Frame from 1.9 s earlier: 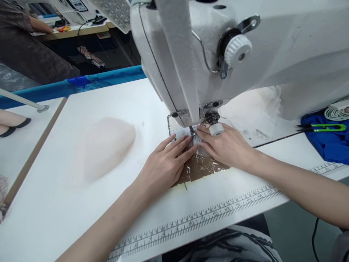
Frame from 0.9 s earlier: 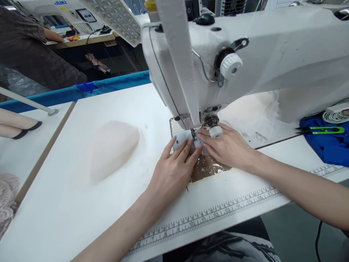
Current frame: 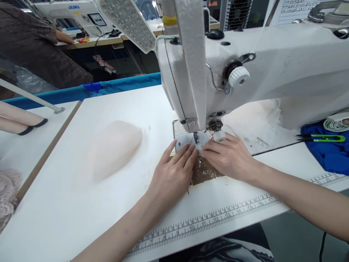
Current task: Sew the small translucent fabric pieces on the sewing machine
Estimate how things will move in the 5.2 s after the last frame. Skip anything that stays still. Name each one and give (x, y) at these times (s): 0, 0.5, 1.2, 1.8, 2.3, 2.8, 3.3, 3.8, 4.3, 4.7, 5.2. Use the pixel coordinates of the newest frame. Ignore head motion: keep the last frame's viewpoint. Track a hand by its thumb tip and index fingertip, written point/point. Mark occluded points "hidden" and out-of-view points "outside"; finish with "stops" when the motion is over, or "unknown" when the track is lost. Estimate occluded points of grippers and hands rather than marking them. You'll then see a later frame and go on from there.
small translucent mesh fabric piece: (200, 151) (199, 152) (197, 148) (196, 150) (198, 160) (194, 195) (196, 195) (204, 193) (203, 186) stops
left hand: (191, 164)/(200, 151) (192, 161)/(200, 147) (191, 156)/(198, 144) (189, 151)/(194, 139) (196, 165)/(203, 159) (194, 172)/(192, 172) (187, 168)/(180, 177) (191, 180)/(198, 188) (192, 182)/(198, 189) (200, 189)/(210, 190) (203, 193)/(213, 192)
right hand: (209, 150)/(205, 154) (208, 147)/(205, 151) (203, 154)/(201, 149) (204, 151)/(201, 145) (206, 168)/(202, 168) (208, 172)/(204, 166) (209, 166)/(204, 163) (207, 162)/(203, 162) (207, 160)/(201, 160) (204, 161)/(197, 159) (204, 160)/(197, 157)

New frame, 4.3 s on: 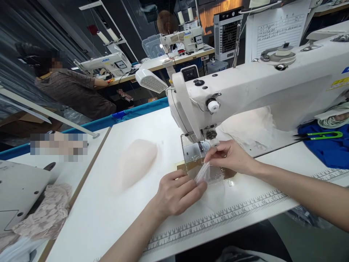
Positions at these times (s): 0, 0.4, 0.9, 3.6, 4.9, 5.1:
small translucent mesh fabric piece: (208, 185) (209, 181) (209, 182) (197, 178) (189, 202) (189, 199)
left hand: (199, 182)/(204, 187) (206, 188)/(214, 188) (208, 191)/(216, 189) (190, 164)/(191, 165) (183, 194)/(194, 180) (183, 193)/(195, 178)
right hand: (210, 163)/(204, 163) (206, 164)/(201, 163) (206, 163)/(201, 161) (192, 256)/(204, 255) unknown

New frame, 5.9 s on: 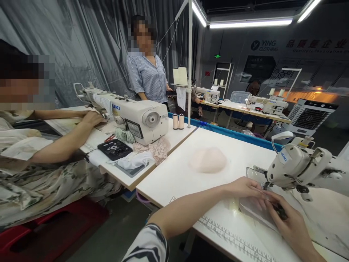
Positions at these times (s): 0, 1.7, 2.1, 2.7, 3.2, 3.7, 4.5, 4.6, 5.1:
small translucent mesh fabric piece: (256, 206) (262, 204) (267, 206) (270, 208) (270, 209) (269, 204) stops
green thread snips: (279, 210) (282, 196) (325, 213) (328, 215) (327, 212) (324, 203) (313, 201) (312, 200) (314, 203)
left hand: (271, 200)/(264, 200) (274, 192)/(269, 194) (283, 200)/(273, 200) (284, 199)/(274, 200) (284, 200)/(274, 200) (281, 193)/(274, 198) (281, 194)/(276, 195) stops
right hand: (268, 206)/(265, 195) (272, 208)/(268, 195) (279, 203)/(272, 192) (279, 202)/(271, 192) (280, 201)/(272, 191) (280, 198)/(275, 187) (279, 200)/(271, 186) stops

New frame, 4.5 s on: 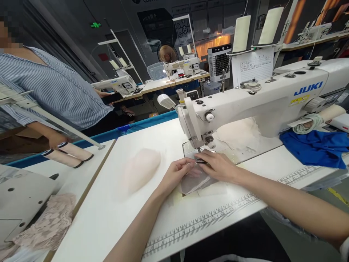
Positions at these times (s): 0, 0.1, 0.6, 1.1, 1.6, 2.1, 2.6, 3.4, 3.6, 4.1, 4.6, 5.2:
small translucent mesh fabric piece: (194, 178) (193, 178) (194, 179) (194, 178) (195, 178) (196, 177) (195, 179) (193, 184) (193, 185) (193, 186) (195, 182) (198, 188)
green thread snips: (202, 162) (201, 161) (201, 163) (201, 162) (202, 163) (207, 160) (207, 162) (203, 167) (208, 161) (206, 168) (210, 162) (216, 151)
left hand: (196, 163)/(199, 162) (195, 163)/(198, 162) (195, 162)/(198, 162) (196, 162)/(198, 164) (197, 162)/(199, 164) (197, 161)/(197, 164) (198, 162)/(197, 166) (198, 171)/(195, 175) (198, 173)/(196, 177) (197, 177)/(195, 180) (195, 175)/(193, 173) (198, 181)/(192, 184)
right hand: (202, 164)/(194, 156) (202, 164)/(194, 155) (201, 164)/(194, 156) (201, 164)/(194, 157) (202, 165)/(194, 157) (200, 163)/(199, 157) (201, 162)/(199, 163) (206, 166)/(200, 167) (201, 162)/(200, 166) (203, 169)/(202, 171) (201, 164)/(205, 168) (209, 159)/(211, 164)

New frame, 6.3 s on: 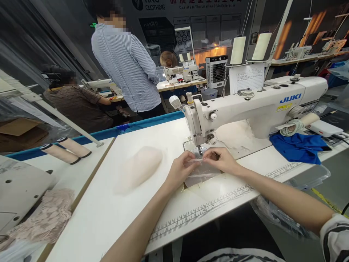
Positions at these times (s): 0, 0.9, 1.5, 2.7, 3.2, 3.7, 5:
small translucent mesh fabric piece: (199, 171) (203, 171) (205, 170) (203, 203) (203, 201) (202, 200) (196, 171)
green thread snips: (214, 156) (215, 158) (217, 154) (223, 175) hidden hidden (217, 160)
left hand: (200, 162)/(195, 162) (197, 166)/(197, 169) (203, 160)/(202, 173) (203, 196)/(206, 194) unknown
right hand: (203, 159)/(203, 160) (204, 159)/(203, 161) (207, 156)/(206, 157) (212, 184)/(216, 186) unknown

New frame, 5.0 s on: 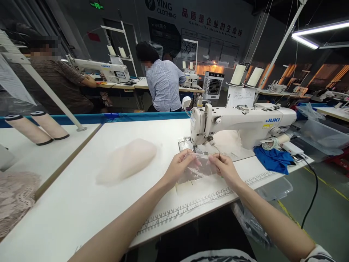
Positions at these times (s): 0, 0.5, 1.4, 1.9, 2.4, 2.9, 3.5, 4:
small translucent mesh fabric piece: (200, 166) (199, 170) (198, 175) (198, 174) (198, 173) (198, 173) (198, 172) (202, 169)
green thread snips: (220, 159) (219, 162) (216, 169) (215, 166) (214, 166) (215, 168) (213, 165) (228, 155)
left hand: (197, 154)/(197, 160) (203, 161)/(202, 166) (204, 164)/(204, 169) (204, 166)/(205, 167) (203, 165)/(204, 168) (203, 165)/(203, 170) (203, 165)/(204, 169) (202, 163)/(202, 167)
right hand: (209, 156)/(209, 165) (209, 157)/(210, 168) (207, 165)/(205, 165) (207, 164)/(206, 163) (206, 165)/(205, 164) (207, 165)/(207, 165) (205, 164)/(207, 164) (215, 155)/(219, 158)

